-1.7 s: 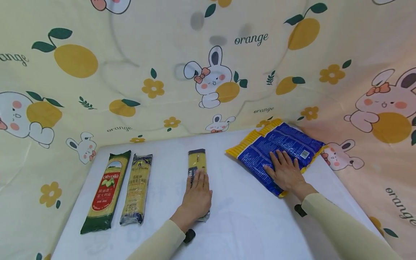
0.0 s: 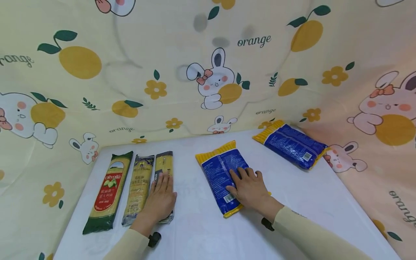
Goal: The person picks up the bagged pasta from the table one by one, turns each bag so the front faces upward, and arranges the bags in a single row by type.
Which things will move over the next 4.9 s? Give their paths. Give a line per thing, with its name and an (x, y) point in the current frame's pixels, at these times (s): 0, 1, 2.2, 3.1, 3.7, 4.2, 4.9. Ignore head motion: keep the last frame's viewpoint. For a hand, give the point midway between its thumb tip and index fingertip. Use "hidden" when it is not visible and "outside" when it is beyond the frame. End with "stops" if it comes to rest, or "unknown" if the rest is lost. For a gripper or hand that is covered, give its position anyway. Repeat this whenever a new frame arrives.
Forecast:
spaghetti pack with navy label: hidden (169, 185) (178, 180) stops
blue and yellow orecchiette bag: (224, 178) (218, 188) (219, 190) (220, 192) (220, 188) (220, 184) (232, 171)
right hand: (232, 178) (219, 193) (243, 199) (245, 203) (255, 204) (254, 201) (264, 182)

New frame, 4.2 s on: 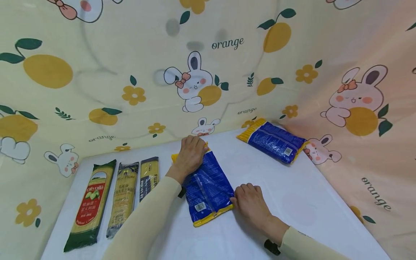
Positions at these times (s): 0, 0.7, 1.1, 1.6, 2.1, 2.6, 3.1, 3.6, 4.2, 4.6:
blue and yellow orecchiette bag: (205, 185) (215, 171) (215, 170) (212, 172) (210, 171) (202, 174) (198, 182) (193, 186) stops
left hand: (209, 148) (202, 137) (198, 140) (199, 139) (195, 140) (184, 147) (172, 155) (167, 159) (165, 162) (171, 163)
right hand: (239, 199) (246, 180) (239, 182) (233, 185) (227, 188) (209, 199) (196, 211) (199, 207) (227, 202) (222, 199)

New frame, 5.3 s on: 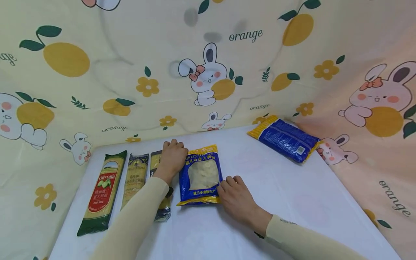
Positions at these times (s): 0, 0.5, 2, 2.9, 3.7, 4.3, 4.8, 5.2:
blue and yellow orecchiette bag: (285, 139) (285, 139) (285, 139) (285, 137) (286, 140) (271, 158) (257, 167) (248, 174)
right hand: (229, 192) (226, 192) (238, 189) (283, 147) (283, 152) (255, 172) (243, 191) (235, 203)

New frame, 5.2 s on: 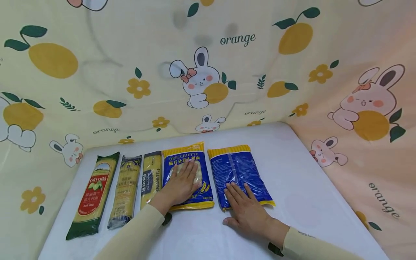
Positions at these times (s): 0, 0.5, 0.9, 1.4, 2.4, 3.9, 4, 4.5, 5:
blue and yellow orecchiette bag: (238, 176) (238, 179) (239, 179) (239, 180) (240, 179) (246, 167) (246, 168) (241, 165) (234, 169)
right hand: (227, 205) (227, 208) (235, 201) (263, 198) (268, 196) (262, 180) (260, 180) (254, 184) (235, 191)

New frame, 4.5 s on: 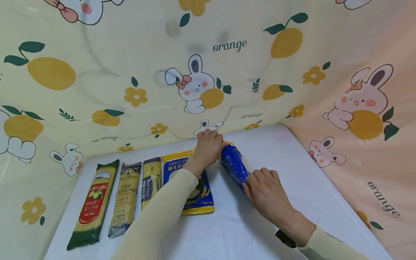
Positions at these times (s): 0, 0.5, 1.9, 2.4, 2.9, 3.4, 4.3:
blue and yellow orecchiette bag: (237, 168) (231, 172) (225, 181) (225, 183) (225, 182) (224, 181) (235, 173)
left hand: (227, 143) (215, 149) (207, 154) (206, 157) (207, 157) (207, 157) (239, 164)
right hand: (251, 186) (233, 194) (237, 193) (253, 197) (249, 195) (247, 192) (261, 185)

